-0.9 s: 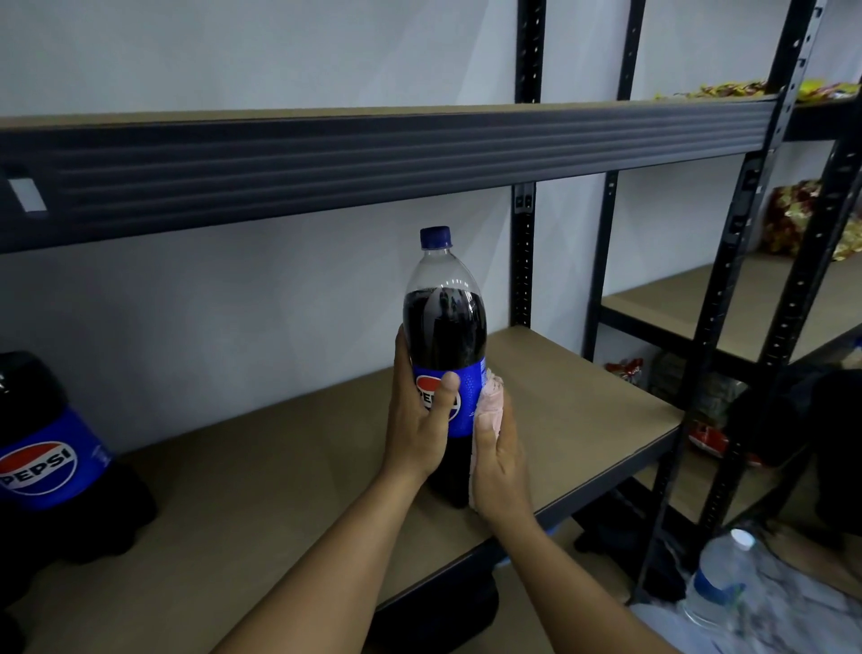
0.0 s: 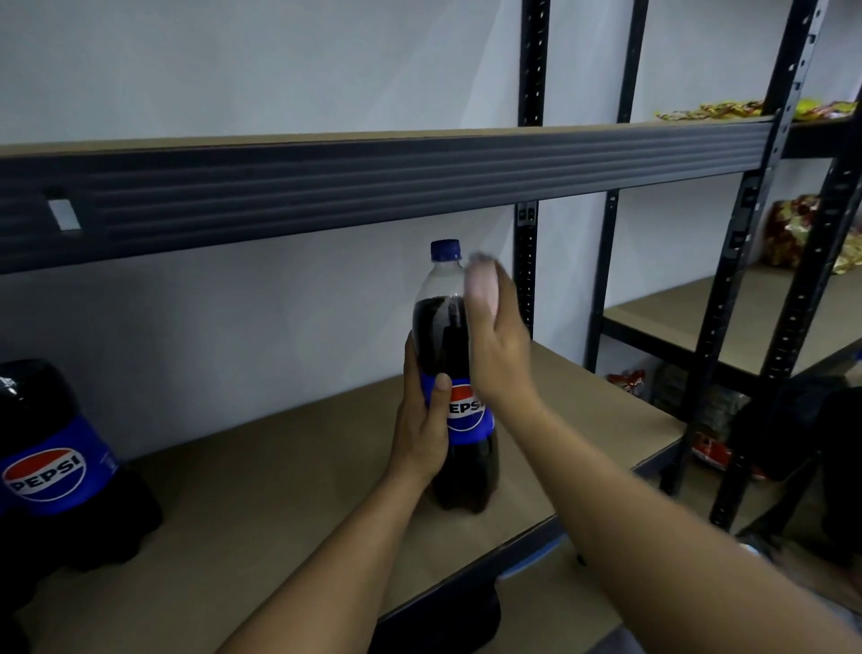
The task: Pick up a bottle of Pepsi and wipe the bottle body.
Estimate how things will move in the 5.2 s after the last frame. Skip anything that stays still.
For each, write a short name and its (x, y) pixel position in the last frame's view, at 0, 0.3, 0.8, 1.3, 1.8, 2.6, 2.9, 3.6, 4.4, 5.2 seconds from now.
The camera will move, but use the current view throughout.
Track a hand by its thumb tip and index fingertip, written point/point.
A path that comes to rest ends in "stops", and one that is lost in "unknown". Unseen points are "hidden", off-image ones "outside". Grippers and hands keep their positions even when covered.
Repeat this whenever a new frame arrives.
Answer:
large Pepsi bottle: (454, 380) (452, 380) (508, 376) (561, 392) (558, 390) (551, 392) (553, 393) (536, 388) (473, 376) (449, 377)
pink towel: (481, 297) (484, 321) (539, 376) (643, 270) (640, 268) (631, 278) (629, 269) (600, 264) (514, 352) (523, 445)
left hand: (453, 365)/(419, 331) (450, 365)/(418, 329) (513, 368)/(480, 316) (577, 395)/(546, 328) (588, 402)/(540, 333) (561, 385)/(546, 336) (585, 403)/(534, 337) (546, 380)/(526, 331) (468, 364)/(443, 325) (457, 422)/(426, 386)
right hand: (475, 278)/(480, 253) (477, 316)/(488, 283) (552, 341)/(562, 315) (633, 250)/(634, 249) (626, 249)/(622, 250) (609, 258)/(602, 255) (621, 251)/(617, 258) (578, 253)/(574, 247) (511, 345)/(521, 313) (474, 412)/(462, 404)

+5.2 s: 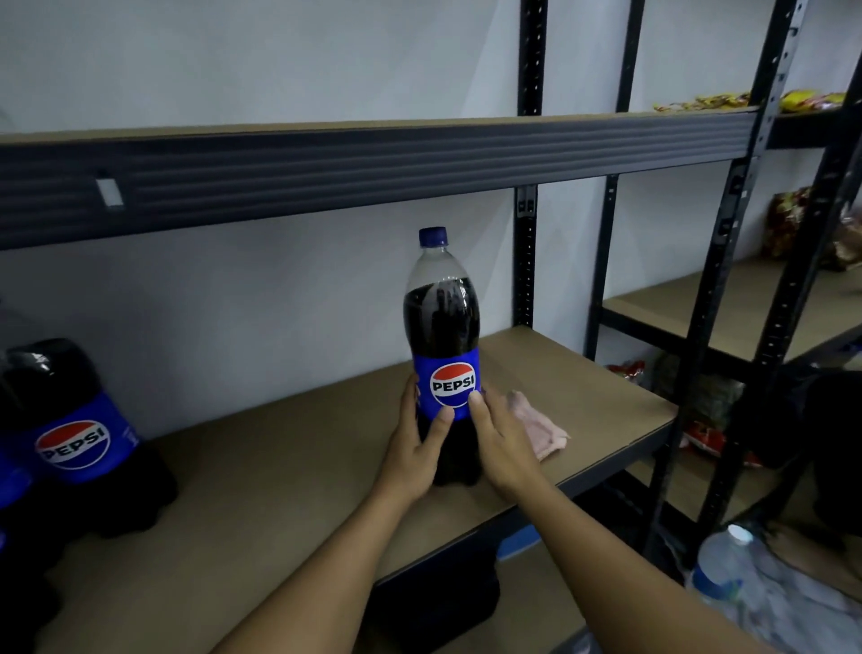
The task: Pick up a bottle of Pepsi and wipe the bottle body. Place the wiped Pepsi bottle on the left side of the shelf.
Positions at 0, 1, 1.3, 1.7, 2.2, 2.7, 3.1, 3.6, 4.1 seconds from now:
large Pepsi bottle: (447, 361) (157, 447) (91, 464) (56, 469) (52, 470) (36, 493) stops
pink towel: (537, 427) (537, 427) (537, 427) (537, 427) (537, 427) (537, 427) (509, 432) (509, 430) (478, 447)
left hand: (454, 401)/(426, 370) (159, 527)/(115, 497) (88, 548)/(47, 522) (67, 572)/outside (56, 581)/(2, 566) (274, 503)/(269, 507) (480, 446)/(471, 458) (486, 423)/(488, 428) (460, 430)/(466, 423)
right hand: (471, 393)/(460, 388) (190, 521)/(209, 469) (137, 547)/(144, 491) (117, 566)/(124, 498) (104, 576)/(129, 503) (301, 478)/(301, 466) (521, 421)/(533, 414) (517, 413)/(525, 415) (477, 426)/(471, 422)

